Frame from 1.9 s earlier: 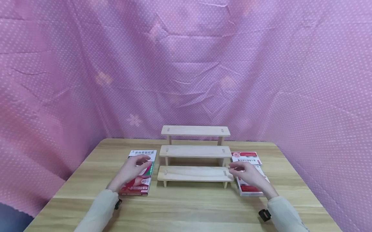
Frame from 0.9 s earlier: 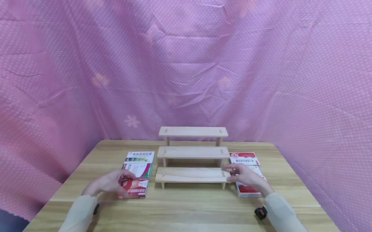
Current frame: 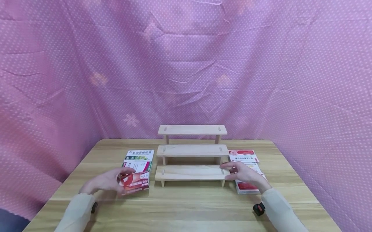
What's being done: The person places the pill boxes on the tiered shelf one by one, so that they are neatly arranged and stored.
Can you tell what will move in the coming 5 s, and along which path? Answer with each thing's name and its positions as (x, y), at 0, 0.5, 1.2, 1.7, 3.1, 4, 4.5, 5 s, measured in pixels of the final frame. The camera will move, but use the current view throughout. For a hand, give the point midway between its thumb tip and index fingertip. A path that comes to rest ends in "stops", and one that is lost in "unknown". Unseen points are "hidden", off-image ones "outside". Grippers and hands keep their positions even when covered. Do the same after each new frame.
red pill box: (135, 183) (135, 167) (152, 146) (163, 139) (189, 127) (199, 129) (203, 128) (207, 128)
left hand: (128, 182) (129, 167) (146, 148) (155, 142) (179, 129) (190, 128) (195, 128) (198, 127)

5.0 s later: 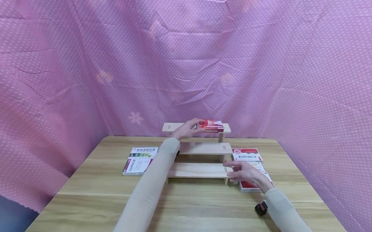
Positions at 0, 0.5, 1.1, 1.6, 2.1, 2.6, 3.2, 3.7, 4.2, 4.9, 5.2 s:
left hand: (202, 126) (203, 125) (203, 125) (196, 123) (185, 128) (171, 137) (152, 146) (141, 155) (136, 158) (134, 165) (135, 164)

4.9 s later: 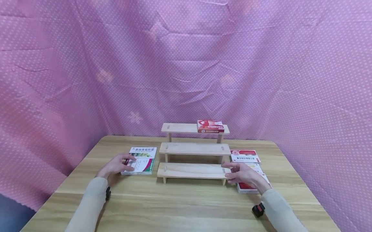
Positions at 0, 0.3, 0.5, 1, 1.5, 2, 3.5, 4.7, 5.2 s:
white pill box with magenta and green curves: (138, 166) (138, 166) (138, 166) (138, 166) (140, 168) (143, 155) (161, 131) (180, 128) (182, 126)
left hand: (133, 164) (133, 164) (133, 164) (132, 167) (131, 169) (132, 157) (149, 135) (167, 129) (170, 126)

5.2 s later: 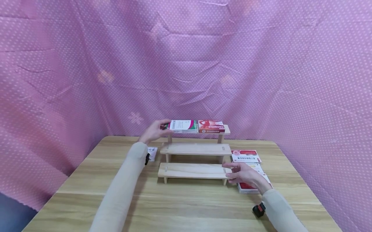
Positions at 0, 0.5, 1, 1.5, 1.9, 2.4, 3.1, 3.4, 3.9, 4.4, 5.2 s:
white pill box with green pictures: (152, 154) (152, 154) (152, 154) (152, 154) (152, 154) (152, 154) (152, 154) (152, 154) (143, 154) (144, 155) (143, 153)
left hand: (170, 127) (172, 126) (172, 126) (170, 125) (163, 126) (154, 133) (140, 146) (137, 149) (139, 152) (138, 157) (134, 155)

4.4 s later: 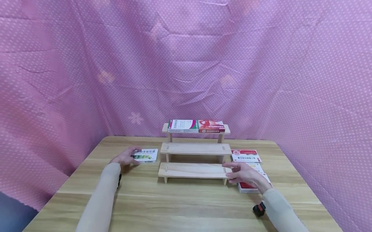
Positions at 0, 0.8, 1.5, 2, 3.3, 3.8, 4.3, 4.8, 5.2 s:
white pill box with green pictures: (144, 155) (141, 153) (147, 146) (153, 145) (176, 146) (181, 147) stops
left hand: (138, 157) (134, 155) (138, 149) (144, 147) (166, 147) (170, 147) stops

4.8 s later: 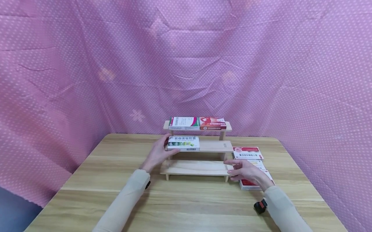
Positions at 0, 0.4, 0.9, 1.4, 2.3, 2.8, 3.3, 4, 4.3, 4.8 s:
white pill box with red band and pink circle: (253, 181) (253, 181) (253, 181) (253, 181) (253, 181) (253, 181) (256, 181) (253, 184) (254, 183) (260, 170)
left hand: (173, 143) (172, 143) (171, 143) (164, 141) (160, 157) (160, 164) stops
right hand: (223, 168) (223, 167) (223, 168) (225, 168) (253, 169) (261, 172) (260, 176) (259, 185) (260, 184) (269, 172)

